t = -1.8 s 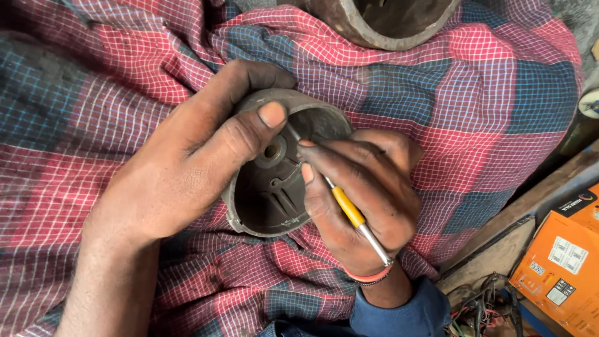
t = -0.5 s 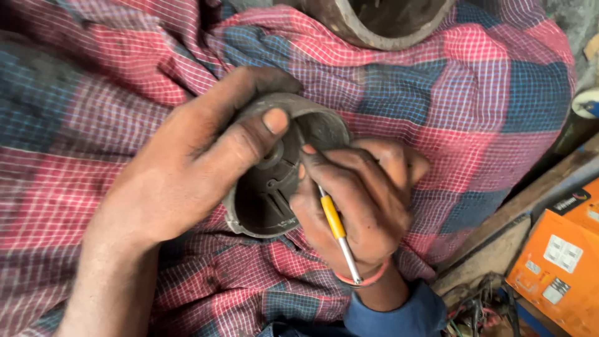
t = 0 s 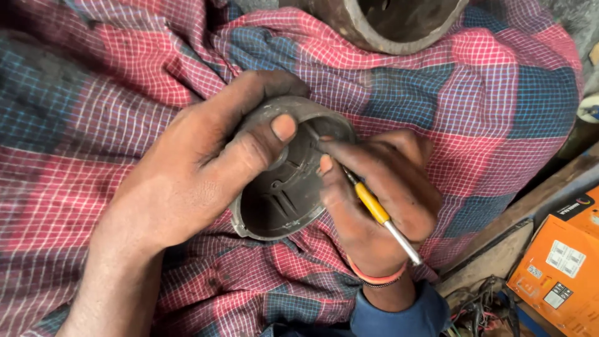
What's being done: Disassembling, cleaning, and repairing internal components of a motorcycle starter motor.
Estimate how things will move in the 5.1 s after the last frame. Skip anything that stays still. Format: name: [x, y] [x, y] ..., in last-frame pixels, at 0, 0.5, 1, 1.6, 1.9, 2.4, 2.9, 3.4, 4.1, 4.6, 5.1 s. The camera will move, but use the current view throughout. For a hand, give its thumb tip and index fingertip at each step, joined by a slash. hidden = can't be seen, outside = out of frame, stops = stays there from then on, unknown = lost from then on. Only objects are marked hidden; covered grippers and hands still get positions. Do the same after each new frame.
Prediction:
round grey metal motor end cap: [290, 168] [276, 181] [270, 183] [263, 182] [265, 177] [262, 176] [251, 177] [261, 174] [272, 175] [270, 176] [272, 168]
small yellow-handled screwdriver: [370, 200] [358, 217] [374, 199] [366, 208] [368, 210] [372, 214] [346, 226] [335, 239] [349, 237] [360, 221] [318, 259]
left hand: [287, 127]/[300, 96] [294, 147]/[300, 99] [286, 168]/[290, 96] [275, 177]/[276, 78] [278, 178]/[276, 75] [270, 171]/[271, 63] [247, 187]/[277, 81] [271, 155]/[276, 82] [275, 137]/[281, 79] [276, 147]/[285, 88] [254, 151]/[290, 75]
right hand: [318, 168]/[324, 149] [318, 163]/[326, 150] [310, 150]/[323, 149] [319, 160]/[322, 159] [311, 161]/[314, 153] [316, 170]/[317, 159] [305, 165]/[311, 156] [296, 193]/[296, 167] [295, 205]/[294, 186] [299, 192]/[297, 170] [280, 223]/[276, 194]

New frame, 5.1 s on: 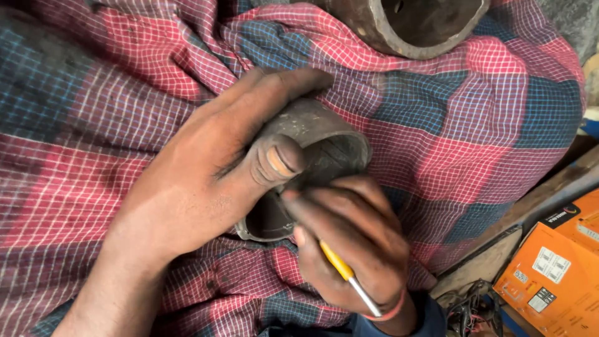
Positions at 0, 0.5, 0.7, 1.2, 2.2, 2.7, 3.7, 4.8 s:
small yellow-handled screwdriver: [335, 260] [313, 281] [308, 272] [294, 272] [302, 289] [298, 289] [294, 282] [304, 281]
left hand: [307, 153]/[319, 76] [324, 147]/[313, 68] [329, 141]/[312, 67] [318, 135]/[313, 70] [310, 133]/[318, 93] [310, 132]/[317, 92] [311, 130]/[317, 91] [309, 133]/[309, 91]
right hand: [296, 223]/[295, 194] [285, 224]/[280, 203] [276, 220]/[273, 202] [273, 216]/[270, 203] [273, 241]/[271, 218] [273, 230]/[268, 207] [274, 228]/[270, 207] [279, 224]/[281, 212]

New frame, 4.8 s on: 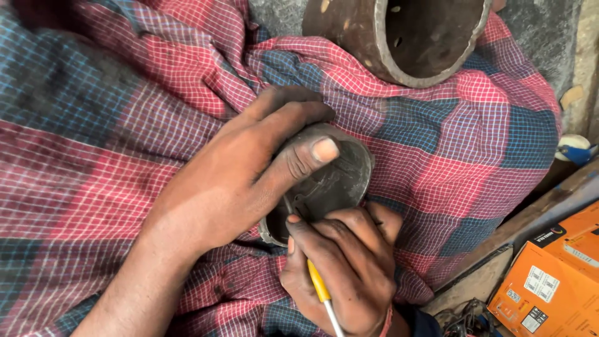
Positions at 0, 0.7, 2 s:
round grey metal motor end cap: [318, 182] [331, 184] [341, 188]
small yellow-handled screwdriver: [317, 279] [349, 262] [354, 238]
left hand: [331, 148]/[325, 112] [338, 150]/[338, 119] [351, 150]/[349, 123]
right hand: [294, 228]/[298, 217] [305, 231]/[305, 217] [314, 220]/[314, 200]

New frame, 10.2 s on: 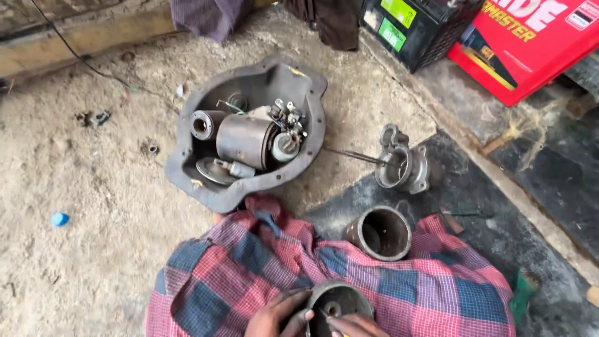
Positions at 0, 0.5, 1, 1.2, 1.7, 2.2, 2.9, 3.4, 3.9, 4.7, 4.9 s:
round grey metal motor end cap: [339, 312] [340, 322] [341, 327] [343, 325] [344, 320] [342, 321] [343, 318] [346, 319] stops
small yellow-handled screwdriver: [343, 333] outside outside outside outside outside outside outside outside outside outside
left hand: [310, 320]/[306, 297] [308, 329]/[306, 303] [313, 334]/[308, 298] [316, 335]/[309, 297] [316, 335]/[311, 297] [316, 334]/[310, 297] [316, 331]/[310, 297] [336, 294]/[341, 280] stops
right hand: [335, 330]/[332, 316] outside outside/[369, 329] outside/[361, 324] outside/[365, 336] outside/[367, 328] outside/[365, 336] outside/[369, 323] outside/[367, 331] outside/[369, 320] outside/[371, 331]

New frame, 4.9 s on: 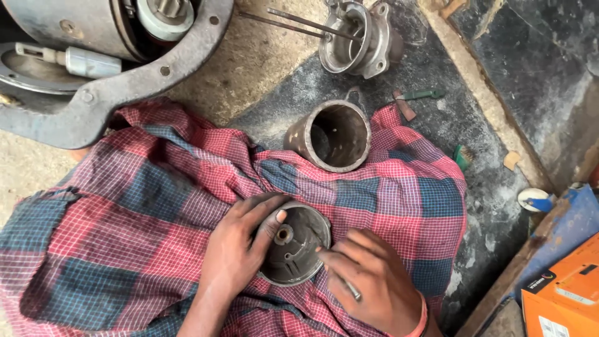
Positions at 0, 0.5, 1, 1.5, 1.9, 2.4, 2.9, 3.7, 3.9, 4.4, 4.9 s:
small yellow-handled screwdriver: [341, 277] [325, 277] [332, 286] [342, 283] [350, 263] [341, 257] [352, 254] [340, 296] [332, 301] [321, 307] [314, 310]
right hand: [328, 266]/[322, 248] [311, 261]/[309, 241] [315, 264]/[314, 248] [328, 271]/[322, 263] [331, 267]/[324, 261] [323, 261]/[312, 257] [333, 254]/[325, 250] [324, 292]/[318, 276] [317, 296]/[316, 290] [309, 296]/[306, 287] [309, 293]/[305, 285]

